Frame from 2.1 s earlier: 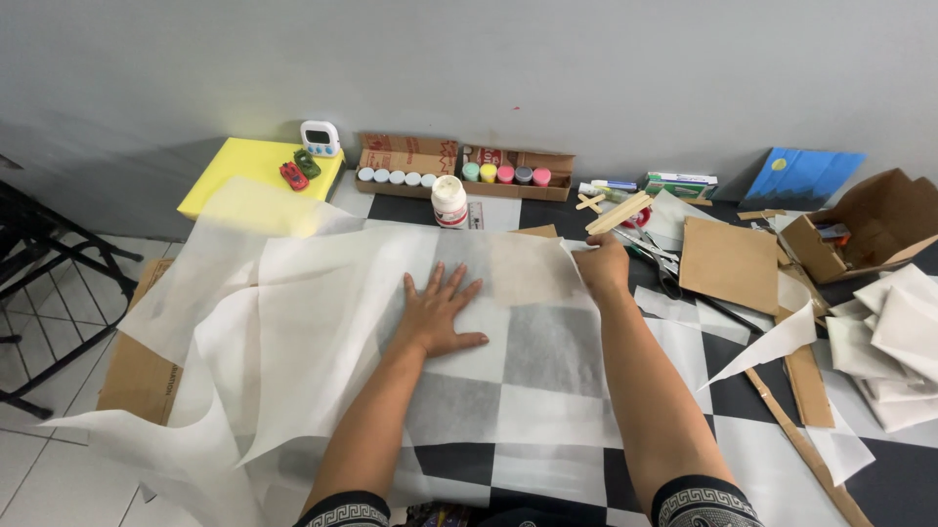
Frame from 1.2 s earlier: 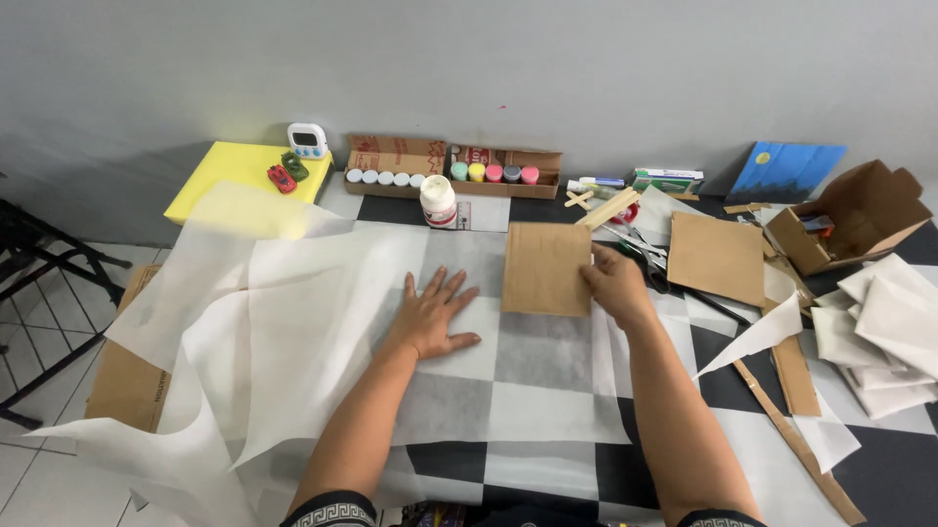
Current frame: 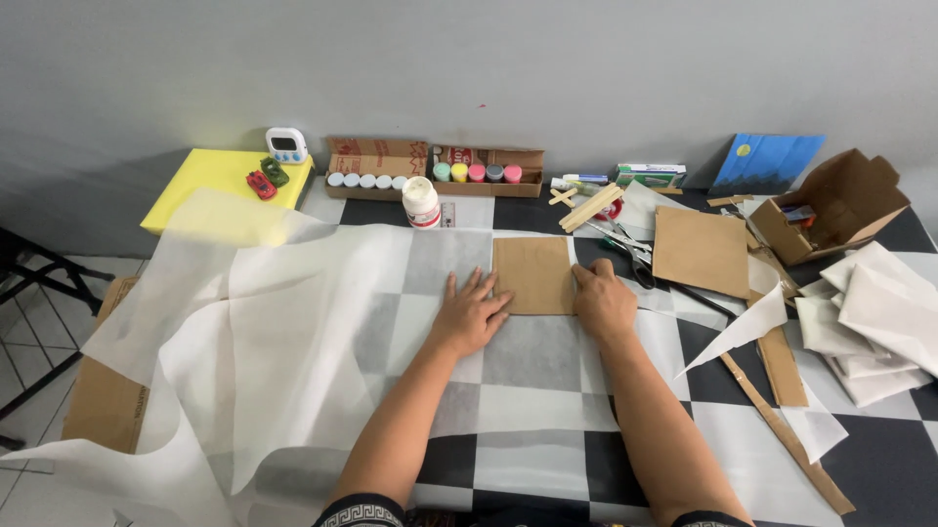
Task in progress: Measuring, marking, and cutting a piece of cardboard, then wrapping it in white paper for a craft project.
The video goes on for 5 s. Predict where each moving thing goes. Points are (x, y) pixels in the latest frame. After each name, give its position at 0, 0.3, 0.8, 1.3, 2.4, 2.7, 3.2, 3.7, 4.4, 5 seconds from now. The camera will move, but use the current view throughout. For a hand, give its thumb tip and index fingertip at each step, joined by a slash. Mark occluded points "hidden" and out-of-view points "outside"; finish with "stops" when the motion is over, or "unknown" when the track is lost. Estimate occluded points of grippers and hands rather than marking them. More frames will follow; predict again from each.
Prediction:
left hand: (505, 314)/(514, 295) (501, 306)/(511, 291) (499, 310)/(499, 271) (494, 308)/(488, 268) (512, 310)/(507, 283) stops

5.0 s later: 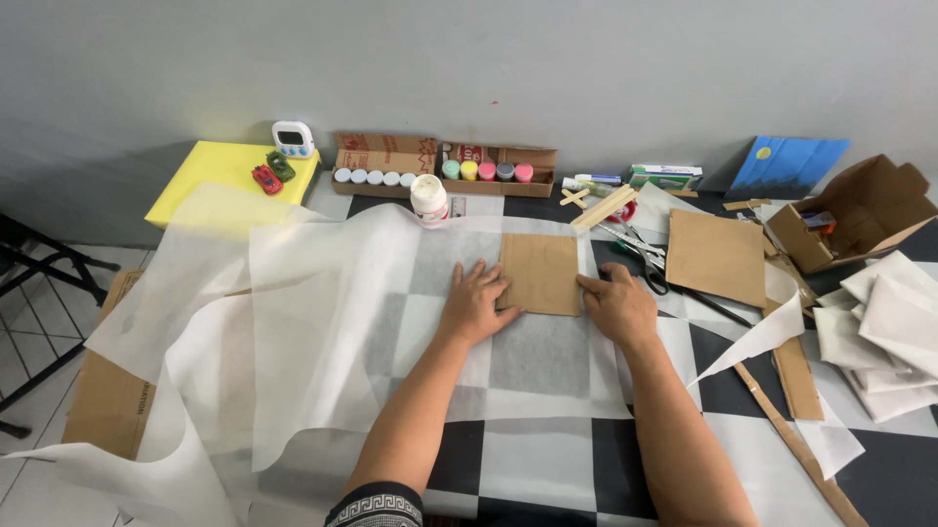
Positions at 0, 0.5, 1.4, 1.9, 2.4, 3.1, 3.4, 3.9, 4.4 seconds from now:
brown cardboard square: (539, 274) (540, 273) (540, 273) (539, 271) (535, 261) (230, 262) (337, 331) stops
large white translucent paper sheet: (432, 322) (432, 322) (432, 322) (432, 322) (432, 322) (432, 322) (444, 338) (510, 329) (495, 354)
left hand: (520, 310)/(511, 281) (519, 309)/(512, 280) (520, 303)/(514, 282) (520, 301)/(512, 281) (504, 298)/(483, 237) (238, 290)/(197, 303) (335, 261)/(309, 222) (383, 250)/(388, 246) (351, 378)/(360, 362)
right hand: (589, 295)/(581, 281) (591, 295)/(582, 281) (590, 292)/(605, 275) (555, 317)/(553, 284) (584, 271)/(577, 273) (518, 251)/(514, 216) (558, 241)/(552, 245) (625, 256)/(616, 249) (606, 373)/(604, 355)

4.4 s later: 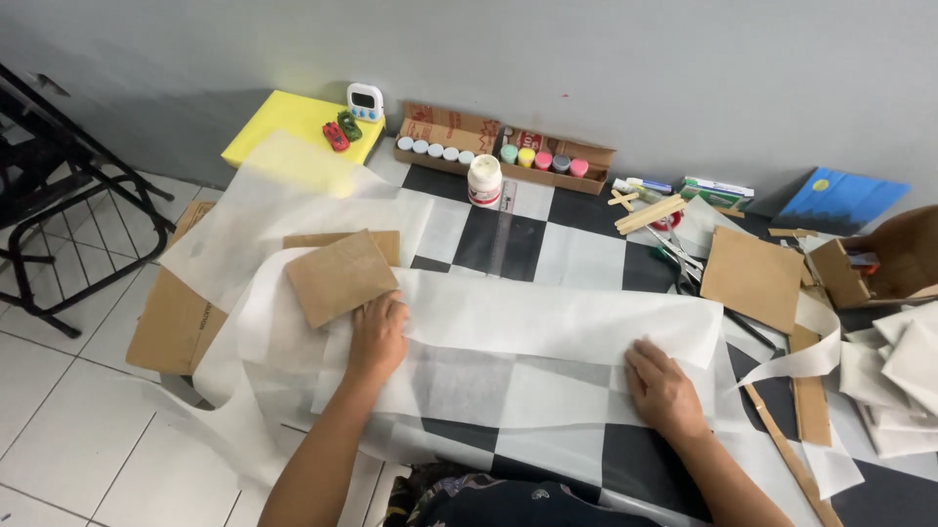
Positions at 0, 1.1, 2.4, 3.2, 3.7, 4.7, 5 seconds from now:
large white translucent paper sheet: (525, 334) (534, 310) (645, 150) (441, 244) (463, 242) (482, 240) (520, 272)
left hand: (389, 333)/(401, 319) (401, 302)/(403, 302) (511, 254)/(512, 242) (431, 270)/(429, 274) (495, 302)/(489, 299) (563, 309)/(554, 299) (459, 254)/(419, 243)
right hand: (628, 368)/(629, 352) (672, 375)/(661, 366) (639, 347)/(630, 290) (590, 297)/(598, 277) (622, 330)/(623, 344) (629, 351)/(625, 355) (672, 360)/(675, 370)

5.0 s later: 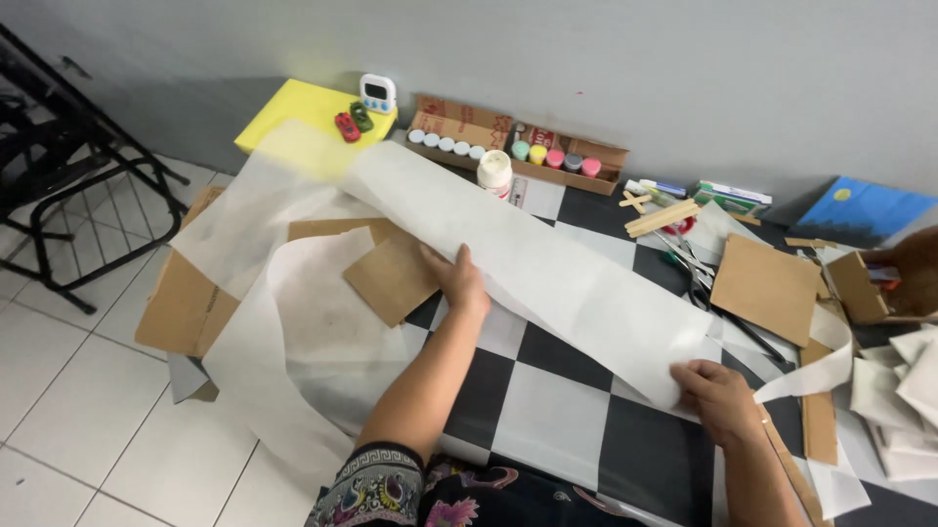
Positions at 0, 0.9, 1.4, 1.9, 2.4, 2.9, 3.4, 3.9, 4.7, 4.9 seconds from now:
large white translucent paper sheet: (523, 269) (541, 271) (499, 261) (471, 250) (474, 253) (471, 258) (474, 256) (484, 257) (484, 267) (475, 263)
black-handled scissors: (695, 274) (695, 274) (695, 274) (695, 274) (695, 274) (695, 274) (701, 277) (697, 278) (649, 302) (703, 311)
left hand: (462, 248)/(423, 235) (414, 211)/(421, 211) (372, 217)/(342, 211) (575, 279)/(569, 241) (617, 316)/(592, 263) (626, 328)/(599, 271) (626, 336)/(598, 272) (603, 363)/(606, 298) (607, 330)/(582, 281) (594, 315)/(575, 273)
right hand: (674, 366)/(676, 376) (689, 366)/(690, 375) (647, 357)/(658, 359) (633, 355)/(646, 338) (656, 316)/(655, 323) (667, 297)/(662, 308) (716, 296)/(704, 278) (707, 307)/(704, 277) (673, 331)/(665, 299) (702, 336)/(718, 303)

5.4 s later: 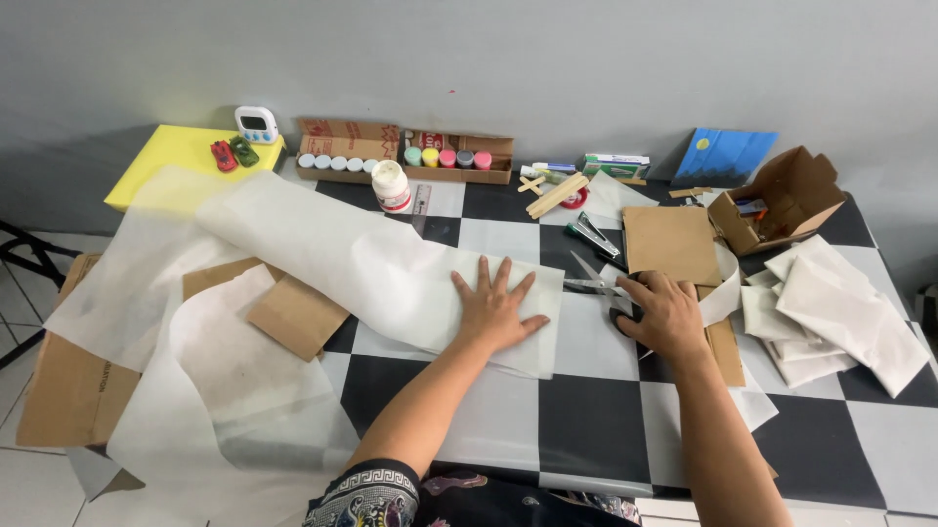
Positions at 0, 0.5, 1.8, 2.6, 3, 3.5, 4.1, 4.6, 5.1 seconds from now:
large white translucent paper sheet: (381, 268) (382, 269) (387, 271) (386, 270) (387, 273) (430, 282) (422, 280) (431, 281) (437, 280)
black-handled scissors: (607, 290) (583, 281) (567, 278) (554, 270) (541, 265) (587, 273) (563, 268) (554, 265) (536, 259)
left hand: (548, 319)/(530, 277) (547, 319)/(534, 277) (532, 310)/(505, 274) (527, 318)/(479, 261) (526, 320)/(475, 262) (537, 316)/(525, 276) (539, 316)/(523, 275) (527, 316)/(496, 267) (526, 316)/(503, 267)
right hand: (618, 320)/(620, 280) (601, 304)/(593, 275) (580, 290)/(569, 273) (567, 286)/(558, 268) (554, 278)/(539, 267) (623, 285)/(592, 278) (580, 277)/(569, 275) (575, 272)/(564, 276) (558, 269)/(552, 274)

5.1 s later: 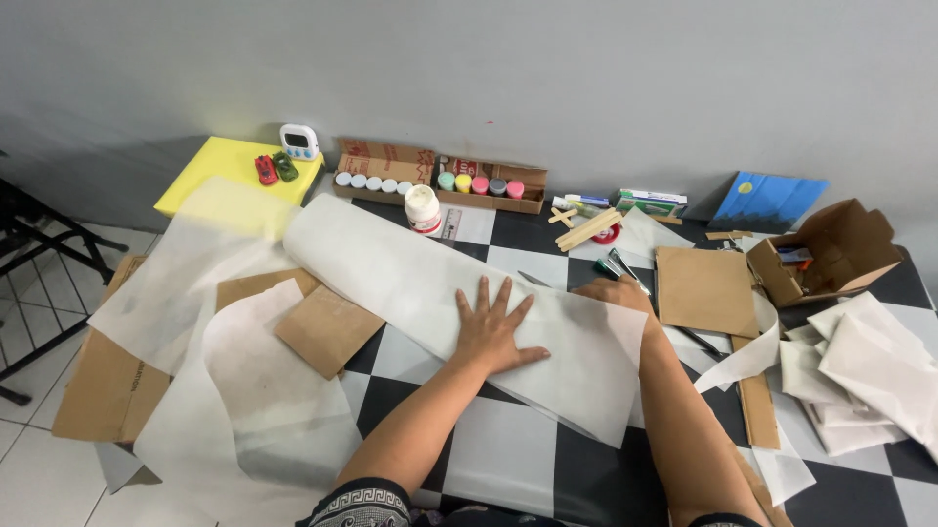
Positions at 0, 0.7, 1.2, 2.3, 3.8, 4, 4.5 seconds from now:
large white translucent paper sheet: (463, 307) (481, 321) (475, 319) (475, 323) (497, 335) (495, 333) (517, 343)
black-handled scissors: (564, 293) (569, 295) (557, 288) (538, 284) (550, 291) (537, 292) (561, 292)
left hand: (552, 352)/(530, 299) (571, 364)/(550, 310) (516, 326)/(495, 289) (528, 338)/(489, 289) (540, 343)/(488, 284) (541, 342)/(487, 283) (521, 326)/(490, 287)
right hand: (586, 304)/(579, 309) (586, 306)/(577, 300) (574, 306)/(568, 301) (559, 289)/(551, 283) (572, 299)/(563, 290) (551, 302)/(544, 284) (578, 308)/(571, 290)

